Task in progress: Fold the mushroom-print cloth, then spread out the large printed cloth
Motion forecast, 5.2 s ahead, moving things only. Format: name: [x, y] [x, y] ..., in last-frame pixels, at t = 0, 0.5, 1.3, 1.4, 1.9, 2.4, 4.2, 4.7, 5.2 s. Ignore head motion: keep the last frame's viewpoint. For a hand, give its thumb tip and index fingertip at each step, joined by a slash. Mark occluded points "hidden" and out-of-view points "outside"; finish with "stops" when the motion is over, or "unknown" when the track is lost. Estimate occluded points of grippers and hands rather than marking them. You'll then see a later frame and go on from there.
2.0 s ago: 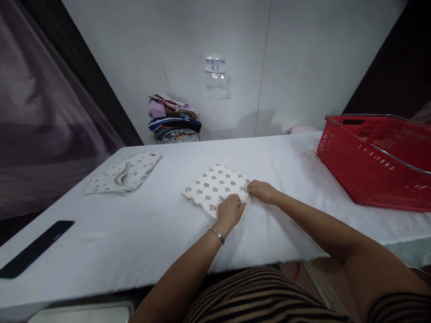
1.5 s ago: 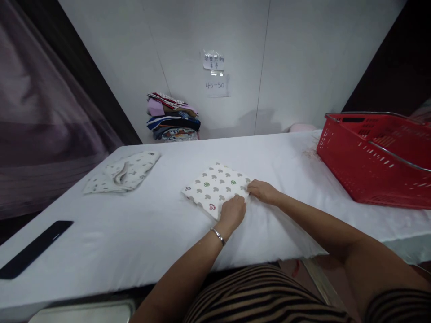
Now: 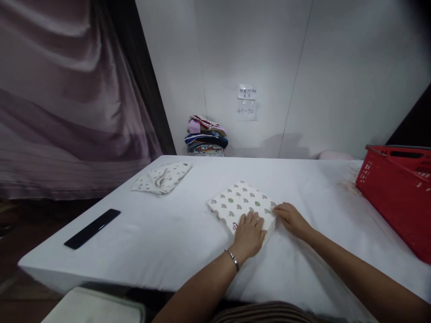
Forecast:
folded white mushroom-print cloth: [242, 207] [241, 208] [241, 209] [241, 210] [246, 212] [243, 210] [248, 211] [246, 215] [247, 218]
left hand: [266, 231]/[265, 219] [267, 232]/[265, 219] [265, 256]/[269, 242] [253, 240]/[258, 232] [220, 201]/[215, 197] [216, 209]/[209, 204] unknown
right hand: [279, 215]/[269, 213] [257, 210]/[257, 200] [251, 212]/[253, 201] [251, 212]/[252, 201] [262, 202]/[268, 197] [254, 191]/[259, 188] [271, 205]/[282, 196] [271, 218]/[283, 203] [254, 201]/[252, 193]

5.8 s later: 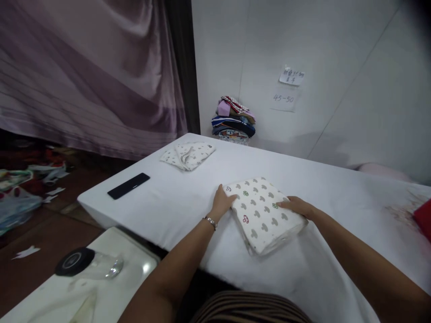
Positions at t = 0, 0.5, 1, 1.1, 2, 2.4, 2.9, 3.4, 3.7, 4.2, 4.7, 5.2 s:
left hand: [235, 195]/[221, 183] [239, 194]/[226, 183] [239, 210]/[229, 191] [236, 207]/[226, 188] [245, 233]/[246, 232] [246, 233]/[246, 233] [250, 235]/[251, 237] [248, 238]/[249, 239] [250, 237]/[249, 237] [253, 241]/[252, 238] [253, 238]/[251, 238] [247, 235]/[251, 237]
right hand: [277, 204]/[279, 206] [285, 208]/[289, 208] [281, 220]/[282, 218] [278, 227]/[277, 222] [266, 241]/[262, 239] [267, 239]/[265, 241] [266, 241]/[263, 242] [263, 245]/[260, 241] [264, 242]/[260, 240] [265, 242]/[260, 240] [262, 245]/[260, 238] [267, 243]/[261, 239]

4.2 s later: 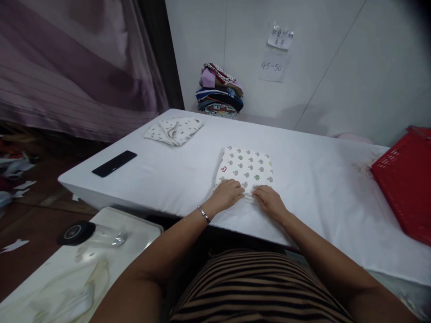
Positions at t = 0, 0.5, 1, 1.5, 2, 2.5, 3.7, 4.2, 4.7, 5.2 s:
left hand: [244, 196]/[243, 194] [244, 194]/[242, 195] [238, 193]/[242, 194] [235, 195]/[239, 196] [233, 195]/[237, 196] [244, 200]/[245, 197] [244, 195]/[249, 186] [232, 178]/[228, 166] [243, 187]/[238, 172] [247, 194]/[238, 172]
right hand: [255, 195]/[250, 195] [252, 197]/[250, 193] [256, 196]/[250, 195] [254, 199]/[248, 196] [256, 199]/[249, 197] [254, 200]/[248, 198] [248, 191]/[244, 181] [246, 193]/[244, 183] [247, 189]/[243, 180] [229, 158]/[230, 151]

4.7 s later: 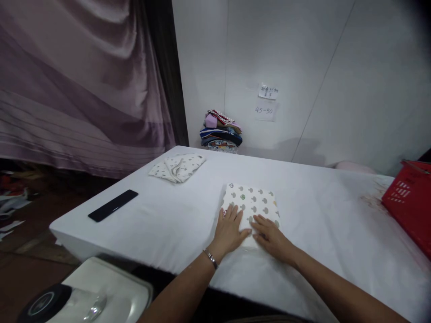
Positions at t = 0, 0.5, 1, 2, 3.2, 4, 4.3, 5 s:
folded white mushroom-print cloth: [250, 213] [251, 218] [251, 217] [250, 215] [251, 216] [261, 214] stops
left hand: [250, 230]/[243, 212] [255, 240]/[243, 212] [254, 240]/[243, 212] [252, 237]/[244, 212] [229, 210]/[219, 201] [246, 224]/[234, 210] [245, 227]/[233, 211] [229, 198]/[230, 192]
right hand: [254, 234]/[249, 221] [233, 196]/[233, 187] [224, 194]/[226, 186] [248, 195]/[250, 186] [284, 224]/[287, 214] [282, 209]/[280, 199] [255, 248]/[248, 226] [261, 256]/[249, 238]

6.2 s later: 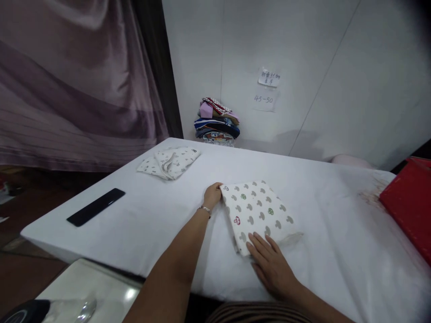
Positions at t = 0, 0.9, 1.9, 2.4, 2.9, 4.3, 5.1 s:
left hand: [220, 191]/[224, 187] [252, 214]/[250, 203] [281, 247]/[284, 226] [281, 246]/[289, 233] [281, 247]/[289, 234] [283, 251]/[287, 236] [273, 274]/[276, 250]
right hand: [260, 263]/[247, 245] [261, 266]/[244, 246] [263, 180]/[265, 184] [256, 175]/[257, 176] unknown

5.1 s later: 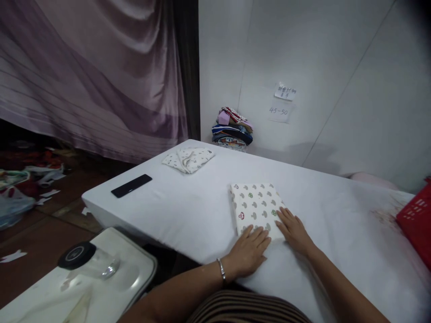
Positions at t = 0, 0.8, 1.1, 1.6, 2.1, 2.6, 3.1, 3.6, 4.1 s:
folded white mushroom-print cloth: [259, 210] [262, 213] [261, 212] [262, 212] [261, 211] [251, 207] stops
left hand: [267, 259]/[272, 240] [240, 203]/[235, 198] [239, 203]/[234, 198] [241, 198]/[232, 197] [243, 197]/[232, 195] [232, 191]/[223, 185] [241, 227]/[243, 222] [244, 228]/[247, 228] [249, 231]/[249, 229]
right hand: [278, 223]/[275, 212] [268, 243]/[263, 226] unknown

